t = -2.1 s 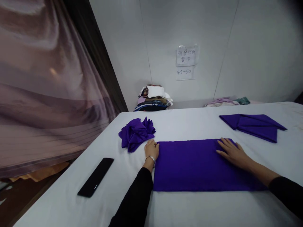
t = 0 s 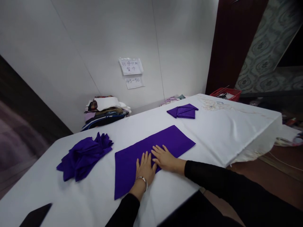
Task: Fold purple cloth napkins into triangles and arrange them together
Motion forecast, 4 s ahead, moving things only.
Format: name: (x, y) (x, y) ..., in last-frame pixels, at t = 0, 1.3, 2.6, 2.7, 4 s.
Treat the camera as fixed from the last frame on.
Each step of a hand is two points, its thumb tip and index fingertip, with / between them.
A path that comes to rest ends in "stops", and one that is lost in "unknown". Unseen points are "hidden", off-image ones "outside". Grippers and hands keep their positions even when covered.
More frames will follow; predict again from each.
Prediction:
purple cloth napkin: (151, 153) (151, 153) (154, 156) (154, 155) (172, 142)
left hand: (155, 163)/(150, 154) (135, 161)/(130, 155) (121, 170)/(116, 170) (122, 170)/(118, 173) (164, 149)/(161, 144)
right hand: (154, 160)/(152, 150) (159, 149)/(158, 140) (162, 157)/(159, 146) (162, 158)/(159, 147) unknown

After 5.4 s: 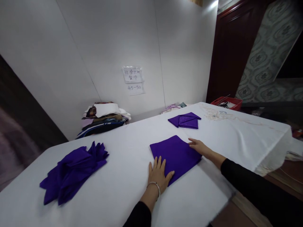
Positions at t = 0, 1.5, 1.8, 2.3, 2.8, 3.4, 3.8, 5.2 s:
purple cloth napkin: (175, 156) (173, 157) (172, 154) (161, 163) (158, 164) (158, 165) (158, 164) (156, 161)
left hand: (172, 171)/(165, 160) (167, 169)/(163, 159) (169, 179)/(169, 178) (132, 179)/(138, 172) (134, 174)/(138, 171) (132, 175)/(136, 171) (131, 175)/(134, 174) (142, 176)/(143, 173)
right hand: (189, 147)/(186, 139) (198, 168)/(193, 155) (195, 167)/(190, 157) (185, 176)/(178, 167) (179, 187)/(172, 185) (165, 151)/(161, 149) (153, 142)/(151, 139) unknown

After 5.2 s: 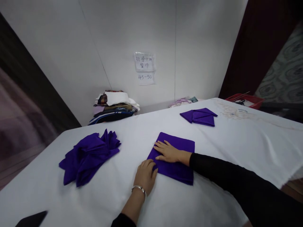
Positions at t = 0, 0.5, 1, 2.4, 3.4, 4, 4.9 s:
purple cloth napkin: (173, 158) (173, 158) (173, 158) (173, 158) (173, 156) (176, 166) (176, 164)
left hand: (156, 169)/(157, 166) (156, 168)/(157, 165) (156, 168)/(157, 164) (187, 193)/(184, 173) (178, 179)/(184, 174) (166, 176)/(169, 170) (160, 170)/(153, 159)

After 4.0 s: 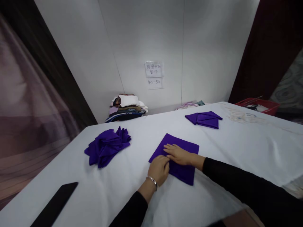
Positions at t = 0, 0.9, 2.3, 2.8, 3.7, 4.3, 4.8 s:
purple cloth napkin: (177, 158) (178, 158) (180, 162) (179, 161) (170, 157) stops
left hand: (168, 166)/(171, 161) (163, 161)/(158, 153) (170, 174)/(176, 170) (164, 178)/(169, 172) (156, 171)/(154, 178) (154, 173)/(152, 179) (152, 172)/(150, 179)
right hand: (168, 156)/(163, 150) (183, 142)/(181, 139) (206, 187)/(197, 176) (203, 171)/(193, 171) (167, 147)/(166, 141) stops

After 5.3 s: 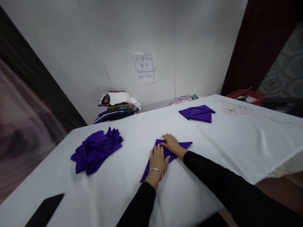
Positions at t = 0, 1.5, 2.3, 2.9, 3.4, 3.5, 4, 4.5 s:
left hand: (168, 155)/(163, 147) (168, 155)/(161, 147) (149, 166)/(144, 158) (143, 182)/(143, 180) (144, 179)/(145, 180) (143, 179)/(145, 179) (144, 175)/(146, 177) (149, 168)/(149, 163)
right hand: (160, 143)/(161, 137) (181, 128)/(178, 128) (162, 157)/(158, 148) unknown

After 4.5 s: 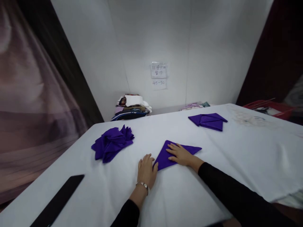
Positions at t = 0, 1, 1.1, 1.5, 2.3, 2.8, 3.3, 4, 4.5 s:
left hand: (156, 165)/(156, 161) (171, 166)/(164, 154) (171, 166)/(164, 154) (172, 166)/(164, 154) (172, 166)/(164, 154) (172, 167)/(164, 154) (172, 166)/(164, 155) (172, 166)/(164, 155) (176, 164)/(169, 149)
right hand: (169, 159)/(166, 150) (166, 153)/(163, 143) unknown

